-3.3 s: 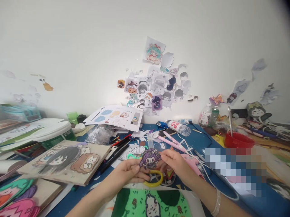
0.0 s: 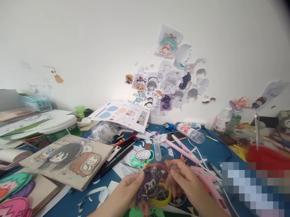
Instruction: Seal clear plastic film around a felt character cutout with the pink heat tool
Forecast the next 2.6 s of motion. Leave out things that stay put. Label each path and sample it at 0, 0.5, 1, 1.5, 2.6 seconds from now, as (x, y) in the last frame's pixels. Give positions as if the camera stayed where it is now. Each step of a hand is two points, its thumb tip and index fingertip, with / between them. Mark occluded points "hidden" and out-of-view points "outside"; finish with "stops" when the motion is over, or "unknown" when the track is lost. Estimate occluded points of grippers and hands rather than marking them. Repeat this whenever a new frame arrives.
purple character cutout: (150, 183) (151, 190) (151, 204) stops
clear plastic film: (155, 187) (155, 187) (149, 183) (151, 178) (149, 166)
left hand: (148, 170)/(159, 186) (150, 178)/(156, 179) (136, 169)/(136, 166) (135, 157)/(133, 155) (137, 158)/(130, 148)
right hand: (169, 168)/(167, 169) (165, 174)/(163, 166) (167, 173)/(166, 164) (172, 162)/(170, 159) (172, 165)/(171, 163)

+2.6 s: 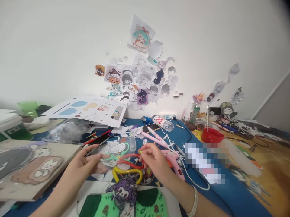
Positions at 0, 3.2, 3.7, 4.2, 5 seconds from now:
clear plastic film: (120, 158) (123, 177) (124, 194) (125, 170) (115, 165)
left hand: (107, 153)/(100, 145) (115, 175)/(116, 184) unknown
right hand: (142, 153)/(141, 151) (136, 164)/(135, 167) (136, 188)/(131, 188) (139, 152)/(135, 159) (126, 155)/(123, 153)

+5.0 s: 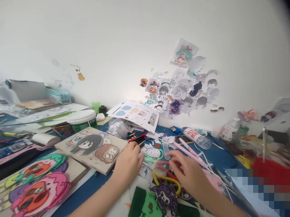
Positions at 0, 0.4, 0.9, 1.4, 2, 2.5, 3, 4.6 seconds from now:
stack of printed paper sheets: (135, 114) (136, 116) (137, 109) (138, 111) (137, 112) (138, 110) (138, 109) (138, 107)
left hand: (142, 152)/(141, 152) (133, 128)/(136, 123) (137, 113)/(136, 110) (137, 116)/(137, 113) (138, 123)/(139, 113) (136, 116)/(139, 112) (137, 114)/(140, 110) (137, 112)/(141, 108)
right hand: (171, 161)/(167, 157) (158, 129)/(158, 124) (161, 115)/(157, 116) (146, 119)/(146, 121) (151, 113)/(146, 113) (149, 118)/(146, 119) (146, 117)/(145, 117) (145, 119)/(144, 119)

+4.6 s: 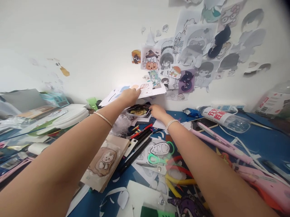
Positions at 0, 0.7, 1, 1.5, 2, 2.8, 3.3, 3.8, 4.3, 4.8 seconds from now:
right hand: (147, 107)/(147, 106) (145, 116)/(145, 112) (146, 115)/(146, 111) (139, 115)/(135, 116) (133, 117)/(132, 115) (129, 116)/(129, 113) (130, 116)/(130, 112) (131, 115)/(131, 110) (137, 110)/(137, 107) unknown

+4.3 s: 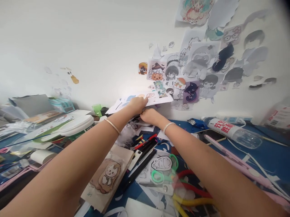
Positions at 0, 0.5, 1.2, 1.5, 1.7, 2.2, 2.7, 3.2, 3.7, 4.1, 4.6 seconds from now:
stack of printed paper sheets: (140, 101) (140, 104) (139, 110) (137, 111) stops
gray and white character cutout: hidden hidden hidden (201, 146) (223, 168) (184, 204) (209, 180) (218, 180) (220, 186) (214, 185) (208, 184)
left hand: (144, 108)/(146, 102) (145, 111)/(146, 105) (143, 118)/(145, 110) (143, 117)/(144, 108) (152, 119)/(150, 109) (190, 187)/(186, 193) (181, 189)/(183, 192) outside/(214, 216) (161, 182)/(159, 167) (158, 172)/(156, 170) (167, 179)/(162, 174)

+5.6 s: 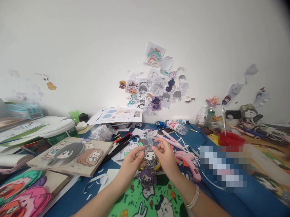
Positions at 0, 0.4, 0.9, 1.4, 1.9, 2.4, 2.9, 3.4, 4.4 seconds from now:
clear plastic film: (147, 157) (144, 153) (145, 153) (145, 152) (147, 150) (148, 149) (145, 154) (147, 157) (144, 158)
gray and white character cutout: (150, 156) (145, 150) (145, 150) (146, 150) (149, 148) (149, 147) (145, 151) (147, 154) (144, 154)
left hand: (146, 150)/(146, 148) (140, 147)/(140, 145) (142, 148)/(141, 145) (143, 150)/(141, 143) (135, 147)/(138, 140) (145, 156)/(145, 150) (148, 152)/(143, 153) (148, 154)/(146, 153) (146, 151)/(146, 147)
right hand: (153, 146)/(154, 143) (148, 154)/(151, 139) (150, 153)/(152, 139) (149, 151)/(151, 143) (151, 148)/(155, 147) (151, 149)/(155, 149) (149, 151)/(150, 149) (149, 150)/(150, 150) (148, 152)/(147, 146)

